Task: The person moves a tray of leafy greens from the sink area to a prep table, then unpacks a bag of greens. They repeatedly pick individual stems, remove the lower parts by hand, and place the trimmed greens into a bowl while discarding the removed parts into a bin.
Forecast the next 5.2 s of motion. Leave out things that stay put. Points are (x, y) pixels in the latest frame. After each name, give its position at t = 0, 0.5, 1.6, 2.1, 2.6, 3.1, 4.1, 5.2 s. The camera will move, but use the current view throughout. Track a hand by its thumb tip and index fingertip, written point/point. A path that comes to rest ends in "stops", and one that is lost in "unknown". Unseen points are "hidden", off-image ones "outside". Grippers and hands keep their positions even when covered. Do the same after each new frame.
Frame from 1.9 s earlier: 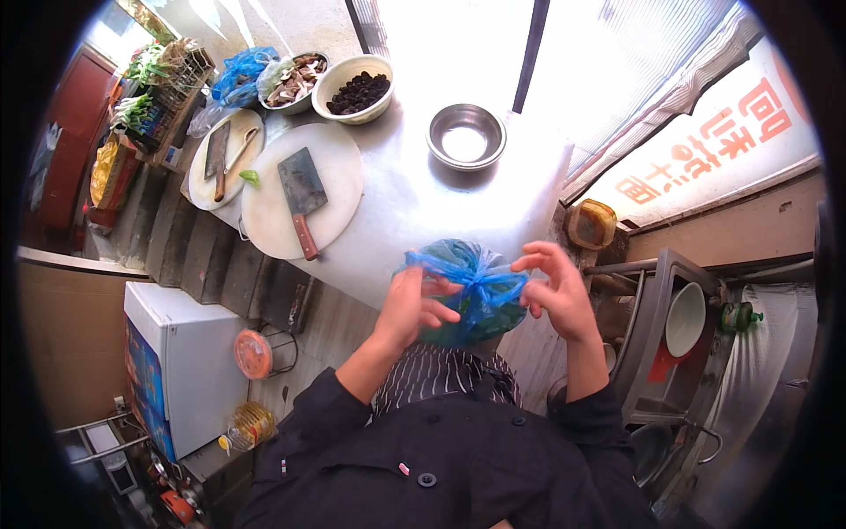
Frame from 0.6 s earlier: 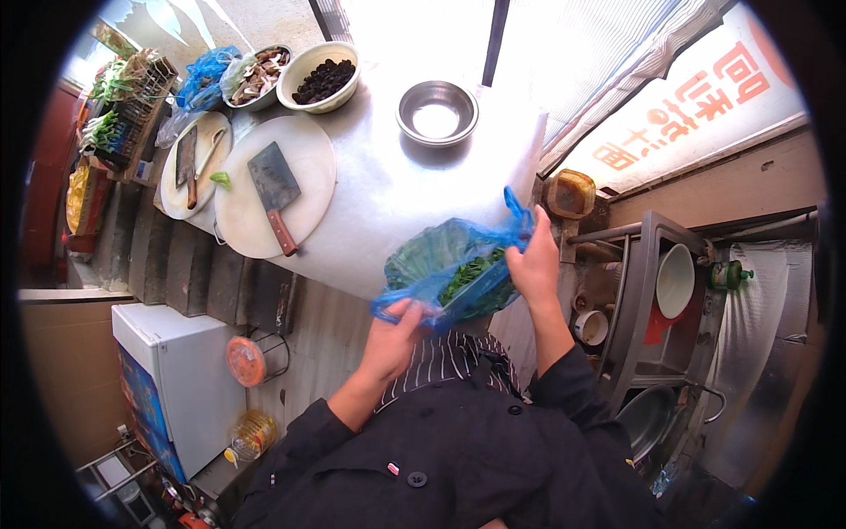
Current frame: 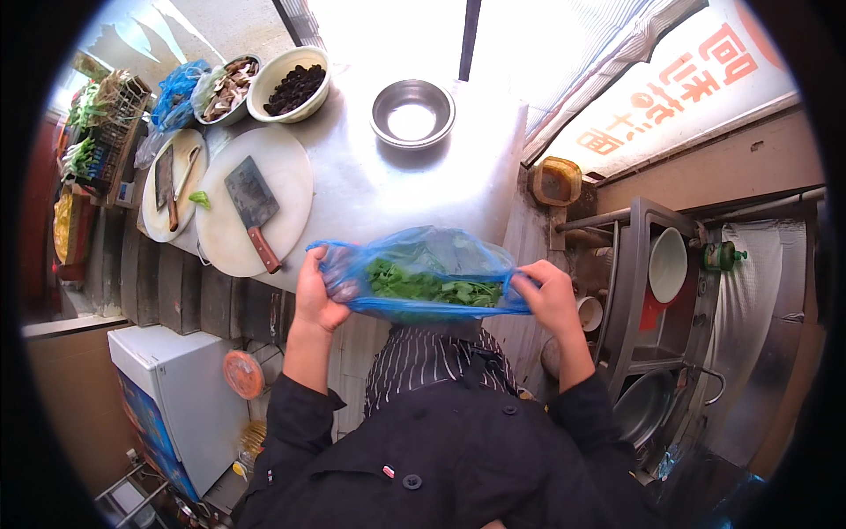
blue plastic bag of cilantro: (426, 276) (433, 278) (434, 244) stops
large white basin: (668, 264) (668, 264) (668, 264) (668, 264) (659, 269) (654, 197) (400, 111) (400, 111)
left hand: (328, 247)/(342, 256) (347, 266)/(362, 259) (449, 320)/(456, 293) (443, 330)/(447, 317) (454, 340)/(453, 329) (442, 315)/(445, 306) (431, 300)/(436, 287) (488, 286)/(493, 267)
right hand: (515, 283)/(519, 260) (517, 262)/(523, 236) (501, 289)/(498, 280) (635, 289)/(632, 289) (646, 292)/(639, 291) (662, 245)/(659, 242) (510, 260)/(507, 255) (506, 220)/(511, 214)

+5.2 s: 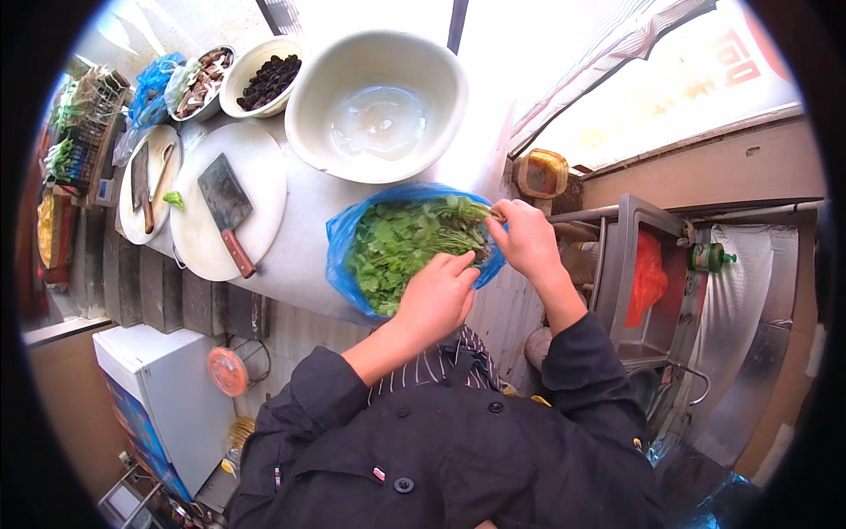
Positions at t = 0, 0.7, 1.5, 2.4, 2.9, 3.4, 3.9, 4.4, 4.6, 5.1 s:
cilantro sprig: (463, 212) (445, 209) (506, 221) (485, 286) (503, 349) (527, 446) (526, 498) (512, 495) (509, 496) (505, 499)
left hand: (469, 292)/(475, 272) (497, 262)/(495, 224) (515, 318)/(514, 285) (468, 316)/(483, 309) (476, 365)/(483, 366) (503, 449)/(507, 441) (511, 497)/(513, 491) (498, 493)/(507, 491) stops
right hand: (490, 222)/(495, 215) (479, 214)/(481, 200) (603, 192)/(596, 193) (542, 257)/(517, 262) (546, 351)/(536, 348) (544, 472)/(546, 468) (519, 506)/(530, 507) (543, 501)/(542, 498) (532, 495)/(535, 488) (507, 507)/(511, 502)

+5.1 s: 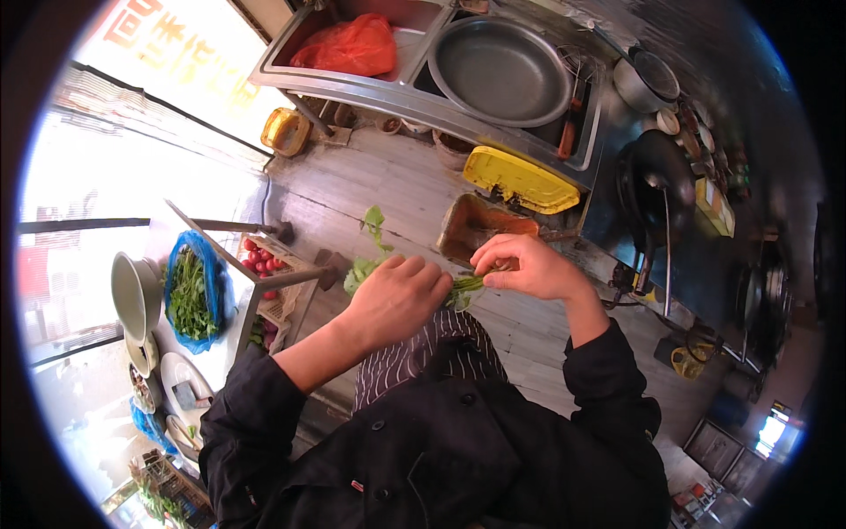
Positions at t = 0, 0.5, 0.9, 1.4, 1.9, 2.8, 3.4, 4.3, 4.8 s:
cilantro sprig: (452, 284) (451, 286) (451, 280) (441, 273) (452, 268) (487, 239) (468, 268) (465, 282) (274, 308)
left hand: (430, 299)/(438, 281) (426, 297)/(432, 282) (426, 294)/(434, 278) (434, 277)/(436, 291) (445, 268)/(467, 278) (464, 189)/(486, 196) (474, 218)/(497, 235) (472, 262)/(466, 267) (210, 281)/(219, 281)
right hand: (488, 282)/(481, 273) (489, 276)/(492, 273) (511, 242)/(508, 242) (537, 235)/(534, 229) (496, 230)/(486, 215) (490, 189)/(496, 193) (482, 214)/(484, 214) (521, 203)/(512, 212) (520, 253)/(518, 258)

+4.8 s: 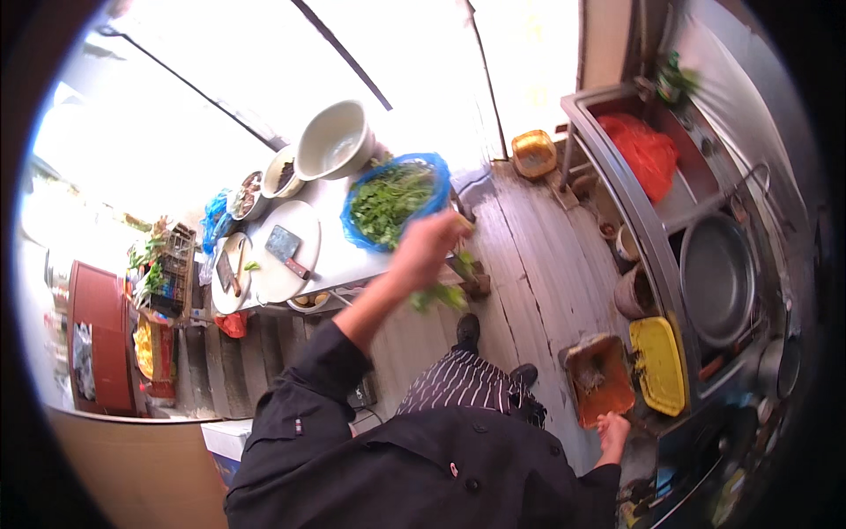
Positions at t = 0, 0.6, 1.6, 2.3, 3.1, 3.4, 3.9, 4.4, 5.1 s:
cilantro sprig: (444, 280) (338, 153) stops
cilantro sprig: hidden hidden hidden (380, 161) (343, 122) (369, 122) (382, 129) (389, 147) (389, 159)
left hand: (460, 228)/(462, 233) (336, 124)/(332, 112) (317, 155)/(315, 137) (422, 216)/(419, 187) (432, 218)/(420, 187) (412, 225)/(403, 201) (337, 154)/(340, 146) (337, 140)/(343, 133) (382, 168)/(392, 164)
right hand: (610, 411)/(606, 413) (543, 292)/(543, 290) (439, 167)/(438, 164) (402, 140)/(400, 139) (365, 74)/(361, 71) (385, 52)/(383, 50) (403, 56)/(401, 57) (416, 77)/(414, 80) (408, 111)/(409, 115)

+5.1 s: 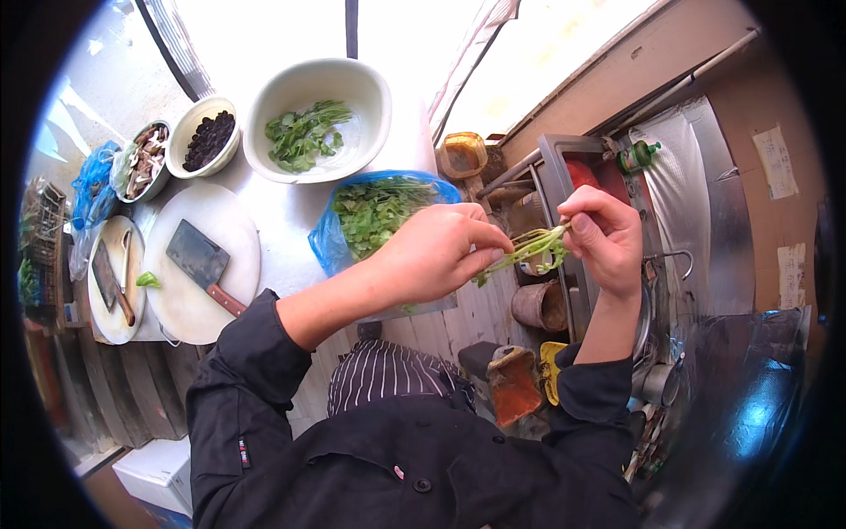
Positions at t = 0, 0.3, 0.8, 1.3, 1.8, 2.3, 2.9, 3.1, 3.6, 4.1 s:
cilantro sprig: (513, 251) (513, 253) (517, 259) (495, 275) (498, 284) (487, 288) (434, 317) (438, 314) (483, 355) (525, 413)
left hand: (497, 259)/(502, 252) (498, 245)/(509, 236) (512, 260)/(521, 265) (498, 271)/(526, 278) (513, 281)/(518, 300) (496, 285)/(499, 303) (463, 262)/(472, 269) (480, 274)/(488, 282) (535, 323)/(540, 334) (582, 396)/(580, 405)
right hand: (576, 216)/(563, 211) (577, 217)/(563, 211) (571, 209)/(560, 202) (567, 214)/(558, 207) (558, 237)/(549, 230) (557, 246)/(550, 237) (563, 261)/(568, 252) (556, 275)/(561, 266) (574, 343)/(583, 336) (603, 405)/(611, 401)

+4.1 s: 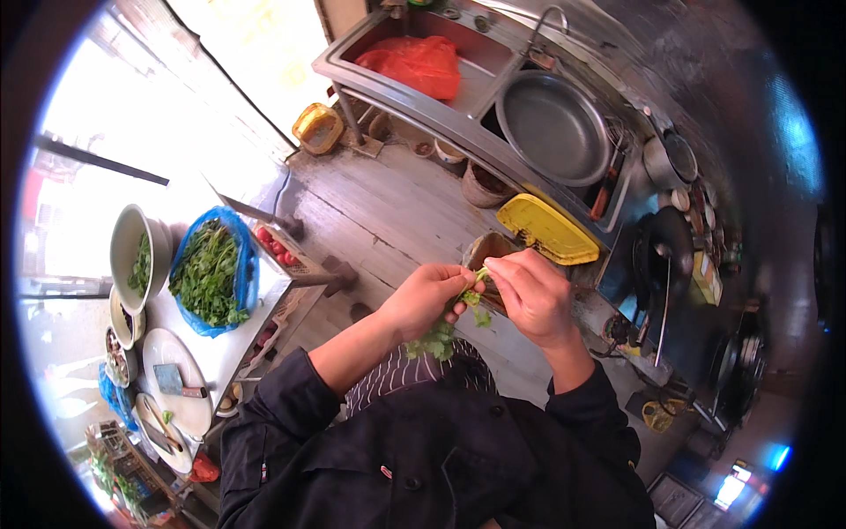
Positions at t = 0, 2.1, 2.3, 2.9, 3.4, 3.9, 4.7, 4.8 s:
cilantro sprig: (439, 331) (140, 259) stops
cilantro sprig: hidden hidden (210, 243) (158, 251) (157, 235) (163, 259) (323, 277) (358, 283)
left hand: (469, 275)/(480, 287) (156, 311)/(157, 300) (192, 322)/(194, 312) (221, 292)/(215, 272) (168, 301)/(154, 282) (161, 279)/(151, 256) (306, 283)/(330, 280) (343, 280)/(367, 277)
right hand: (495, 272)/(493, 261) (244, 220)/(245, 216) (222, 224)/(226, 218) (160, 215)/(164, 209) (146, 176)/(154, 183) (167, 206)/(176, 214) (377, 248)/(369, 235) (417, 256)/(408, 243)

